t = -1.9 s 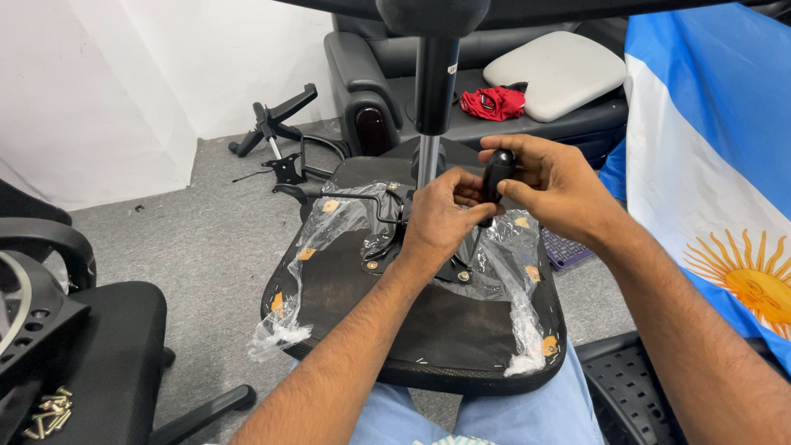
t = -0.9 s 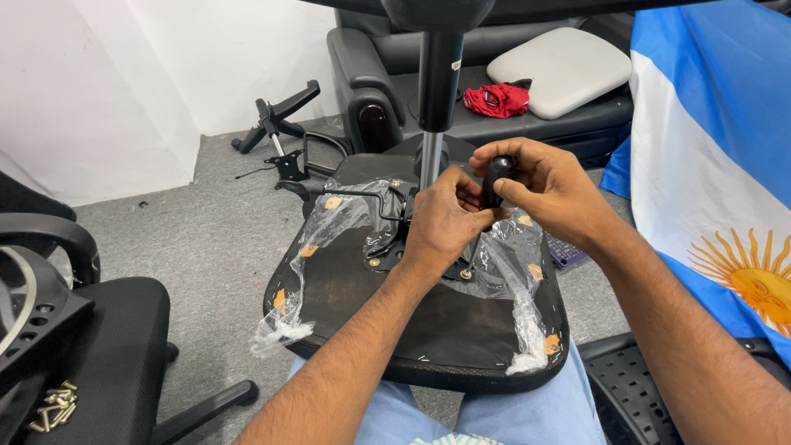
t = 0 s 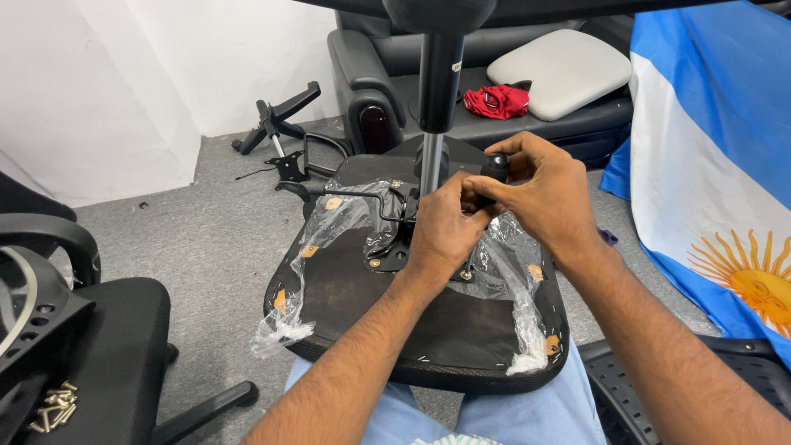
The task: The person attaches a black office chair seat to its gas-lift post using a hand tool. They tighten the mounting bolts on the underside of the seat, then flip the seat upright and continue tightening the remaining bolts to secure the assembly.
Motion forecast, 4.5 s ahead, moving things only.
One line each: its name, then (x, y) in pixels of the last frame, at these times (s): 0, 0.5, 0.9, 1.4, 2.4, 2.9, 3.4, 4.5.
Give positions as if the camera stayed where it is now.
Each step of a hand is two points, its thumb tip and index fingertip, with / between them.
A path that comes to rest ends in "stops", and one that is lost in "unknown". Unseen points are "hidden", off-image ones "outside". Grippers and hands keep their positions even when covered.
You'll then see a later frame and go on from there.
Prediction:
left hand: (506, 204)/(485, 195) (499, 208)/(491, 192) (500, 205)/(485, 188) (497, 208)/(488, 187) (494, 213)/(492, 201) (495, 211)/(483, 206) (501, 224)/(477, 204) (472, 273)/(466, 266)
right hand: (471, 185)/(492, 156) (484, 182)/(487, 151) (471, 181)/(504, 160) (493, 182)/(491, 150) (479, 188)/(503, 158) (482, 194)/(474, 149) (470, 188)/(494, 163) (483, 188)/(484, 149)

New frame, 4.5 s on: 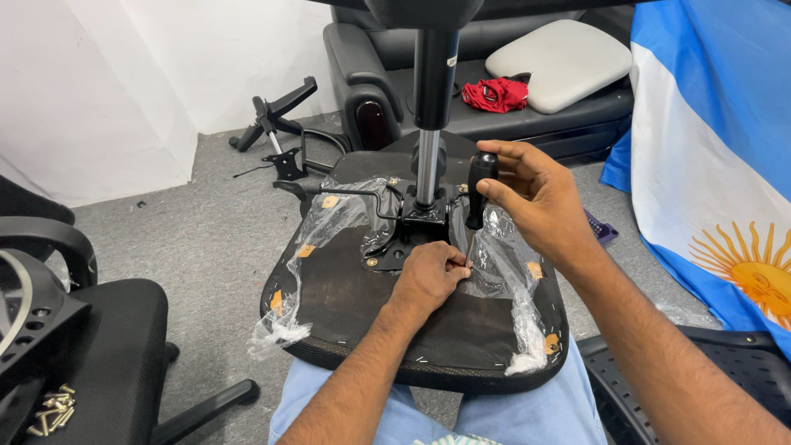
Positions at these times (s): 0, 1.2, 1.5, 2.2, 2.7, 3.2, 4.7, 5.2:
black-handled screwdriver: (477, 205) (490, 194) stops
left hand: (470, 272)/(464, 265) (503, 203)/(487, 173) (504, 201)/(483, 185) (503, 208)/(485, 193) (499, 206)/(486, 194) (498, 204)/(488, 188) (501, 220)/(487, 210) (497, 217)/(488, 203)
right hand: (480, 187)/(481, 147) (491, 179)/(500, 146) (475, 182)/(506, 155) (482, 183)/(507, 157) (484, 186)/(486, 150) (489, 185)/(486, 143) (471, 178)/(507, 168) (489, 187)/(484, 150)

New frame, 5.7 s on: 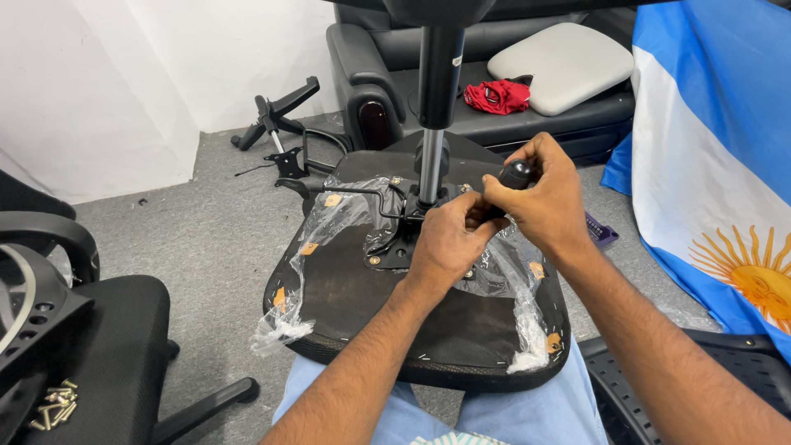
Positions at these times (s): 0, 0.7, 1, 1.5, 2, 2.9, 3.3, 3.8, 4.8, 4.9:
left hand: (507, 221)/(495, 210) (502, 222)/(494, 209) (500, 221)/(494, 211) (499, 222)/(494, 210) (501, 227)/(496, 217) (496, 229)/(494, 214) (497, 227)/(491, 213) (470, 263)/(471, 252) (478, 268)/(471, 262) (478, 268)/(471, 261)
right hand: (484, 177)/(513, 167) (487, 182)/(516, 168) (481, 182)/(497, 164) (488, 191)/(500, 164) (493, 191)/(494, 154) (492, 194)/(490, 154) (489, 190)/(491, 153) (497, 185)/(497, 146) (495, 180)/(493, 141) (493, 179)/(491, 141)

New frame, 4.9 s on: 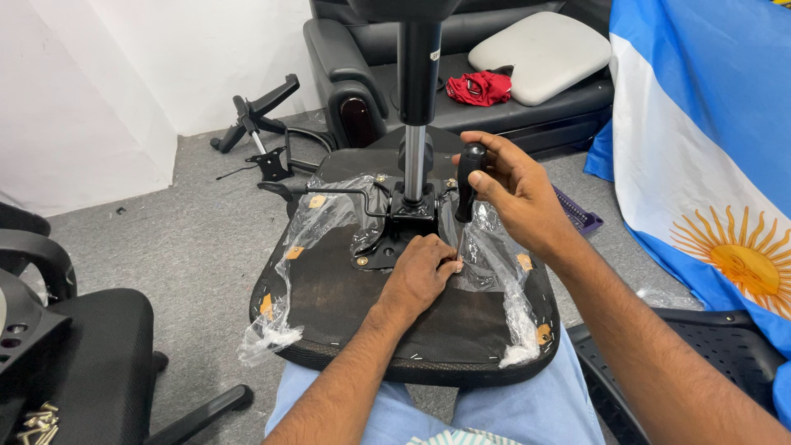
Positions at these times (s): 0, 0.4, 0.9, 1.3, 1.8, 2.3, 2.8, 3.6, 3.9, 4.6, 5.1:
right hand: (470, 176)/(467, 139) (456, 189)/(467, 152) (462, 186)/(463, 137) (452, 185)/(464, 147) (454, 180)/(473, 143) (462, 174)/(467, 143) (460, 175)/(461, 143) (474, 177)/(471, 144) (472, 178)/(473, 143) (453, 177)/(451, 136) (451, 177)/(457, 137)

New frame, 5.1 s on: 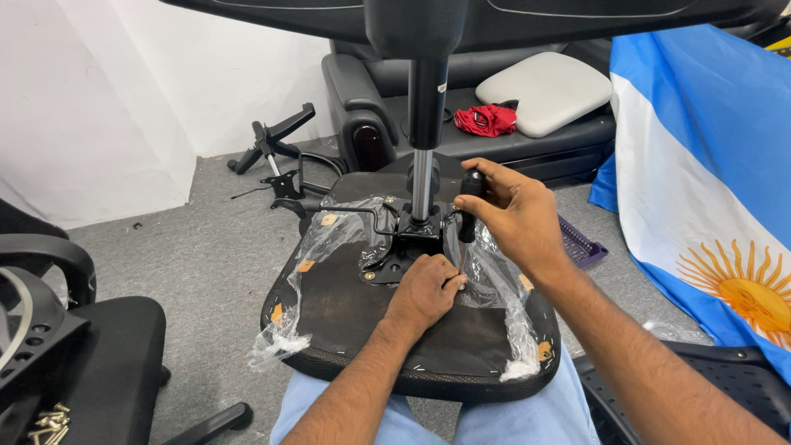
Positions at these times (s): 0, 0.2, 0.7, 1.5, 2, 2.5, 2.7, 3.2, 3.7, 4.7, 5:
black-handled screwdriver: (468, 219) (470, 219) (467, 221) (526, 204) (581, 304) (578, 317) (577, 332) (576, 379) (571, 315) (573, 383) (575, 385)
left hand: (465, 278)/(458, 283) (467, 278)/(459, 280) (467, 278)/(460, 284) (457, 277)/(456, 276) (394, 271)/(376, 244) (384, 256)/(386, 248) (378, 253)/(380, 244) (379, 249)/(381, 237) (384, 243)/(383, 237) (378, 232)/(381, 221) (377, 232)/(380, 221)
right hand: (457, 199)/(463, 163) (458, 202)/(472, 171) (464, 207)/(458, 172) (528, 169)/(542, 143) (517, 261)/(547, 279) (514, 267)/(531, 295) (512, 278)/(529, 306) (508, 309)/(533, 347) (535, 240)/(546, 277) (532, 296)/(543, 329) (529, 303)/(538, 337)

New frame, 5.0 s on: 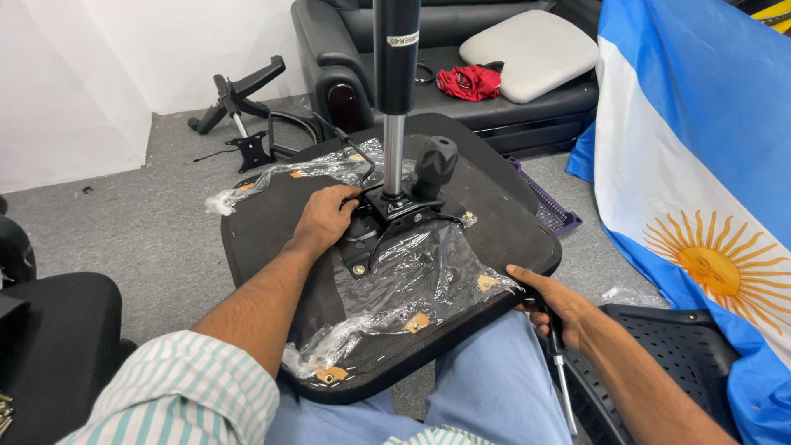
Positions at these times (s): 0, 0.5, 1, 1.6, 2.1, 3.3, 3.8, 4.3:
black-handled screwdriver: (556, 350) (595, 289) (592, 307) (584, 371) (568, 275) (574, 326) (551, 196) (497, 193)
black office chair seat with gas-lift post: (388, 244) (398, 245) (394, 244) (376, 252) (389, 250) (391, 263) (385, 264) (385, 264)
left hand: (356, 201)/(359, 189) (326, 242)/(312, 221) (296, 259)/(250, 236) (263, 238)/(227, 211) (270, 260)/(245, 234) (242, 269)/(223, 281) (418, 250)/(423, 235) (473, 255)/(468, 247)
right hand: (512, 271)/(521, 304) (537, 235)/(547, 233) (536, 248)/(549, 253) (515, 301)/(543, 301) (509, 238)/(532, 239) (521, 263)/(544, 296) (544, 174)/(565, 148) (486, 169)/(508, 134)

